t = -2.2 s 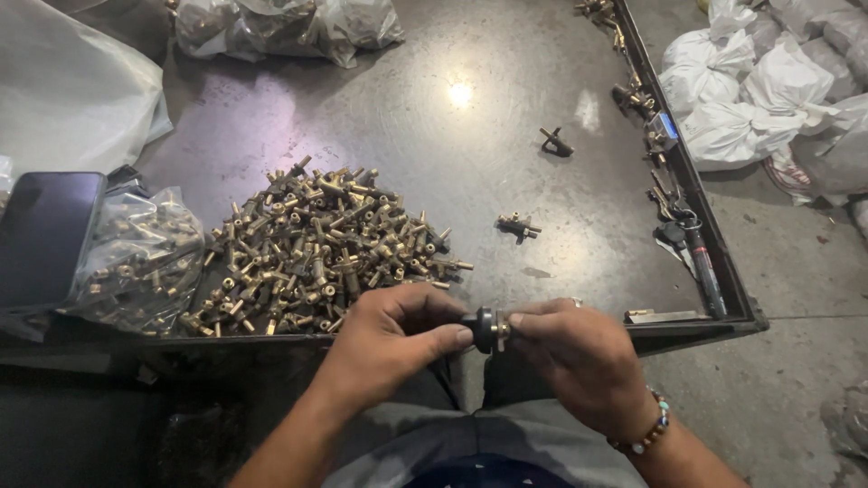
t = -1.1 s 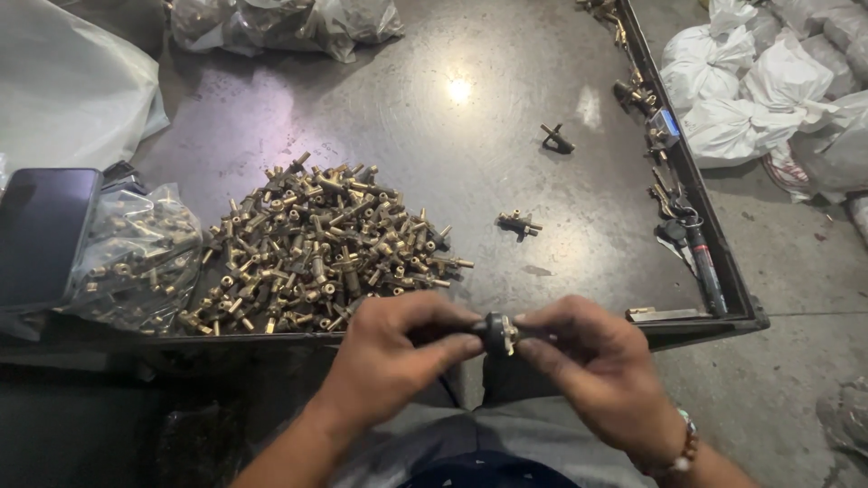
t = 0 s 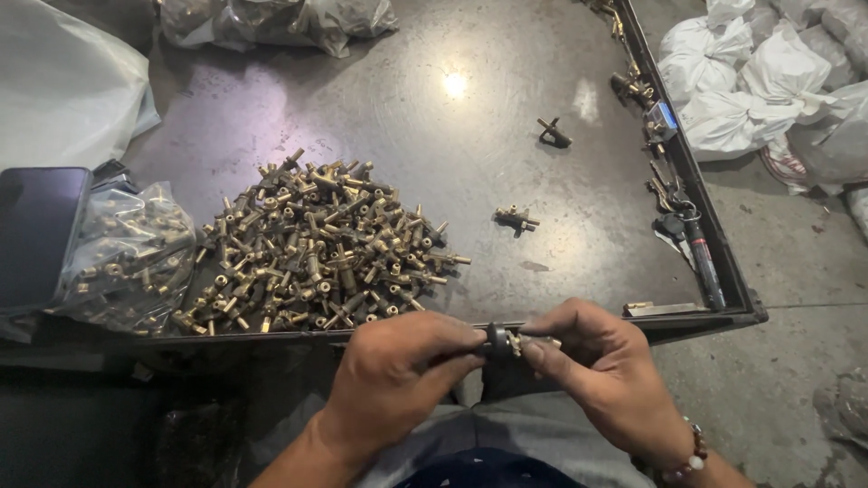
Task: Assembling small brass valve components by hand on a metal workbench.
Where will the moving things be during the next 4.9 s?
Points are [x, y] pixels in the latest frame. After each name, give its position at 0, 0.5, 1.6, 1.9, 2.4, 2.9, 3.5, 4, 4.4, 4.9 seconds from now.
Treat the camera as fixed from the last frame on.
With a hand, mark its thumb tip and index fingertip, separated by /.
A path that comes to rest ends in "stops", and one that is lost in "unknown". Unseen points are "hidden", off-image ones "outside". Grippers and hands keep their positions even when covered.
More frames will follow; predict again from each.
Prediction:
black round knob tool: [495, 344] [485, 362] [433, 313] [445, 312] [477, 293] [486, 298] [481, 278] [470, 289] [406, 254] [411, 277]
small brass valve: [523, 344] [506, 362] hidden hidden hidden hidden hidden hidden hidden hidden
small brass valve: [515, 220] [515, 220] [515, 220] [504, 210] [515, 301] [507, 301] [510, 282] [499, 290] [508, 231] hidden
small brass valve: [553, 133] [553, 133] [553, 133] [553, 133] [553, 133] [553, 133] [553, 133] [553, 133] [553, 133] [594, 164]
left hand: [476, 362]/[475, 338] [462, 360]/[470, 351] [420, 325]/[409, 303] [433, 326]/[426, 307] [462, 306]/[459, 287] [466, 311]/[467, 287] [462, 290]/[465, 268] [453, 304]/[455, 279] [392, 270]/[388, 247] [398, 295]/[393, 271]
right hand: [534, 352]/[529, 337] [521, 378]/[522, 358] [499, 222]/[506, 186] [499, 211]/[506, 207] [539, 303]/[521, 288] [525, 318]/[517, 297] [512, 284]/[498, 274] [502, 295]/[491, 282] [507, 231]/[495, 232] [615, 168]/[588, 154]

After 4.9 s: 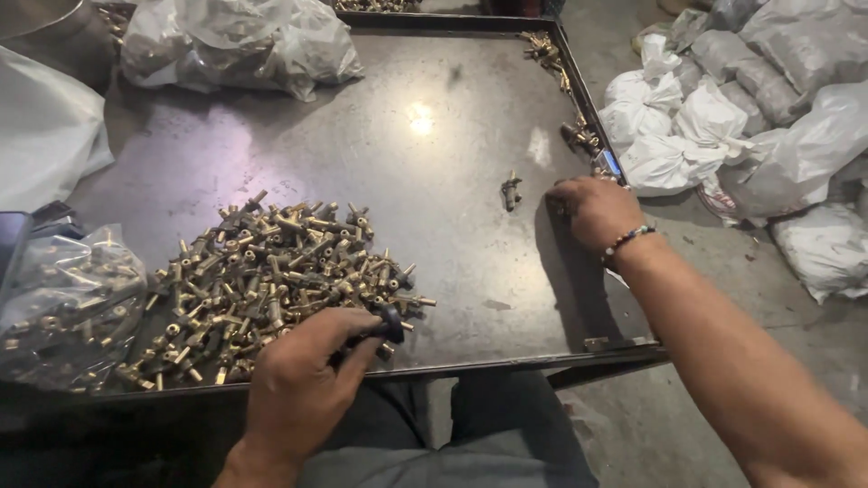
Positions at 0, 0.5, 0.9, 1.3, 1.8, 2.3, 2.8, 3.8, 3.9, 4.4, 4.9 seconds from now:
black round knob tool: [389, 323] [433, 330] [468, 327] [470, 341] [465, 345] [427, 323] [441, 340] [465, 326] [473, 333] [460, 342] [473, 342]
small brass valve: [559, 203] [516, 274] [493, 328] [490, 342] [484, 345] [483, 265] [419, 251] stops
small brass valve: [454, 75] [454, 75] [454, 75] [454, 75] [454, 75] [454, 75] [467, 208] [488, 333] [492, 333] [478, 350] [496, 351]
left hand: [376, 342]/[372, 318] [422, 342]/[421, 318] [451, 342]/[452, 319] [453, 355]/[451, 331] [448, 357]/[449, 329] [415, 341]/[408, 321] [428, 356]/[422, 338] [452, 341]/[453, 322] [456, 343]/[457, 324] [441, 341]/[448, 325] [456, 355]/[459, 340]
right hand: [578, 206]/[553, 193] [527, 278]/[519, 262] [510, 326]/[490, 329] [498, 342]/[480, 341] [495, 342]/[486, 356] [495, 279]/[481, 260] [478, 208]/[479, 197] [511, 313]/[494, 318] [509, 315]/[491, 319] [493, 348]/[483, 334] [504, 326]/[494, 340]

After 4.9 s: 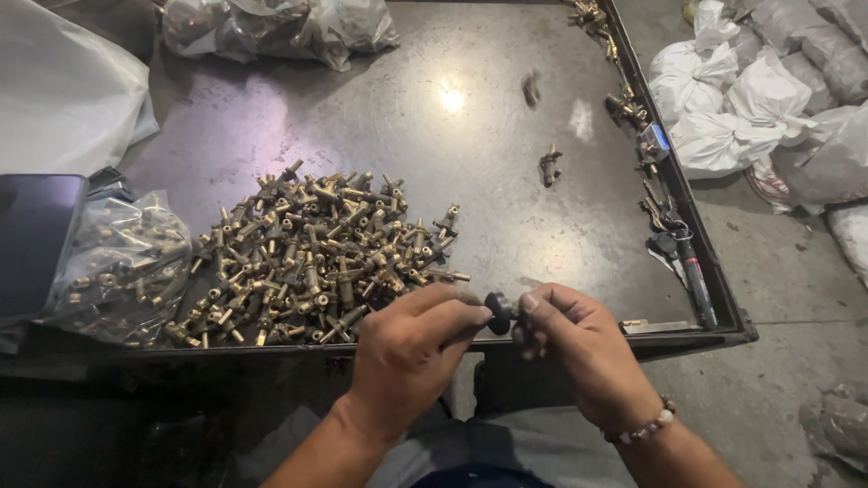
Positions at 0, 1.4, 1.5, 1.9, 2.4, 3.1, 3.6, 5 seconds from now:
black round knob tool: [496, 313] [466, 290] [472, 292] [486, 319] [488, 322] [471, 315] [472, 316] [497, 312]
small brass valve: [549, 167] [504, 277] [503, 294] [507, 321] [511, 323] hidden hidden hidden
small brass valve: [532, 89] [532, 89] [532, 89] [532, 89] [532, 89] [532, 89] [537, 180] [516, 321]
left hand: [478, 325]/[482, 310] [450, 305]/[448, 284] [458, 305]/[454, 284] [466, 323]/[467, 297] [471, 332]/[473, 310] [456, 332]/[454, 312] [459, 329]/[453, 311] [477, 323]/[481, 304]
right hand: [528, 301]/[517, 316] [523, 286]/[513, 281] [523, 305]/[511, 295] [521, 330]/[506, 312] [523, 322]/[510, 320] [540, 192]/[555, 165] [546, 186]/[547, 177] [529, 307]/[516, 330]

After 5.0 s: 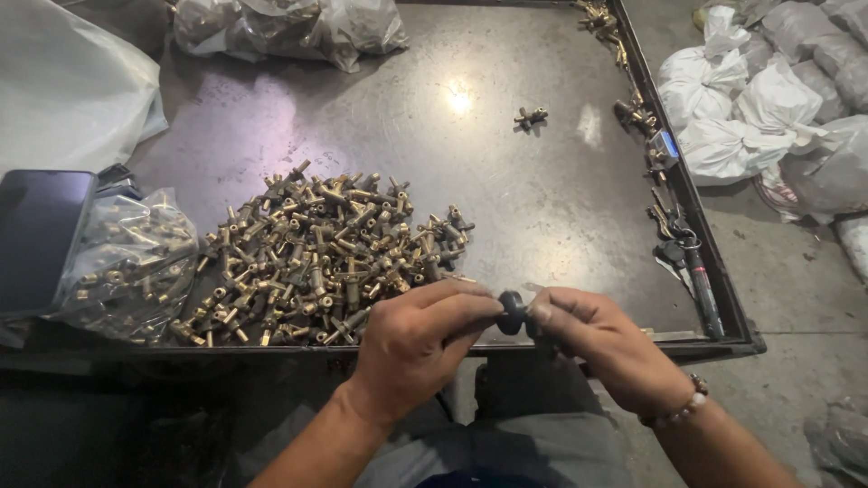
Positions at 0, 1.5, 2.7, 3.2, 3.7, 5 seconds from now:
black round knob tool: [510, 312] [468, 304] [489, 322] [503, 321] [474, 316] [488, 309]
small brass valve: [530, 119] [538, 232] [509, 325] [529, 325] hidden hidden
small brass valve: hidden [528, 259] [528, 259] [528, 259] [533, 264] [508, 311]
left hand: [490, 322]/[494, 303] [459, 318]/[453, 303] [471, 322]/[478, 314] [480, 334]/[488, 316] [458, 331]/[456, 312] [471, 313]/[476, 303]
right hand: [540, 308]/[526, 330] [546, 244]/[550, 227] [527, 338]/[513, 316] [540, 310]/[530, 336] [519, 274]/[510, 227] [516, 327]/[516, 310]

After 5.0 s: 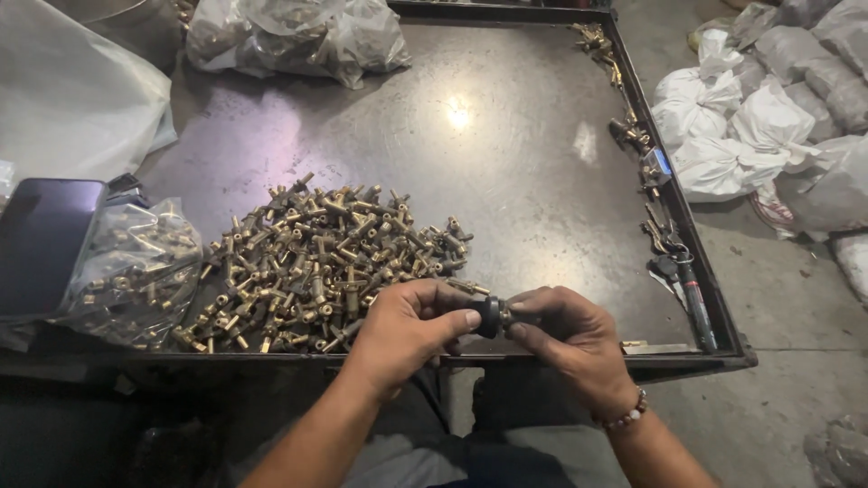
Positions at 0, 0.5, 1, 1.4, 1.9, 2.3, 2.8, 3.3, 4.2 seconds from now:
black round knob tool: [488, 316] [499, 309] [492, 313] [497, 307] [491, 310] [490, 314] [486, 318] [497, 309] [480, 299]
small brass valve: [509, 317] [519, 311] [512, 313] [518, 311] [514, 316] [512, 316] [506, 320] [517, 311] [474, 221]
left hand: [472, 320]/[476, 310] [477, 324]/[488, 304] [476, 315]/[484, 300] [478, 316]/[484, 297] [475, 318]/[480, 298] [477, 320]/[482, 301] [471, 311]/[481, 305] [476, 319]/[486, 294] [467, 310]/[461, 299]
right hand: [516, 333]/[516, 317] [524, 302]/[514, 303] [518, 323]/[518, 308] [517, 308]/[509, 299] [517, 317]/[509, 306] [518, 323]/[512, 309] [510, 334]/[507, 318] [517, 313]/[510, 300] [505, 220]/[491, 200]

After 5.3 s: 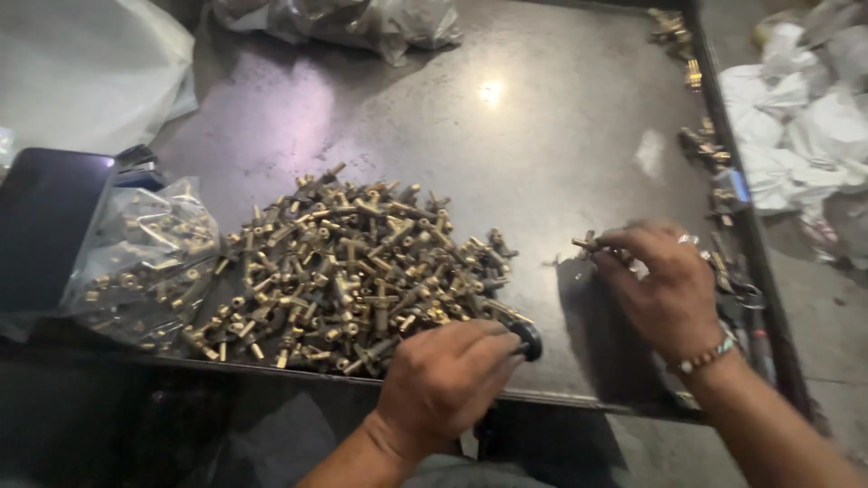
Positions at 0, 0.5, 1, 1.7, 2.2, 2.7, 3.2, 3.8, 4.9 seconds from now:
black round knob tool: [526, 340] [558, 367] [590, 399] [594, 414] [519, 389] [533, 385] [536, 364] [568, 388] [567, 410]
small brass valve: [597, 247] [607, 367] [604, 397] [609, 409] hidden hidden hidden hidden hidden
small brass valve: [627, 253] [645, 299] stops
small brass valve: hidden hidden [592, 177] [592, 177] [555, 293] [557, 290] [565, 320] [567, 374] [576, 397]
left hand: [515, 361]/[512, 339] [545, 382]/[539, 357] [573, 408]/[575, 385] [568, 433]/[581, 410] [501, 404]/[501, 386] [515, 395]/[517, 376] [515, 379]/[518, 354] [542, 398]/[552, 373] [531, 419]/[553, 406]
right hand: [594, 263]/[598, 250] [624, 360]/[600, 346] [609, 380]/[584, 371] [605, 388]/[587, 415] [546, 299]/[560, 274] [572, 309]/[581, 277] [582, 326]/[575, 307] [585, 363]/[559, 361] [581, 370]/[564, 399]

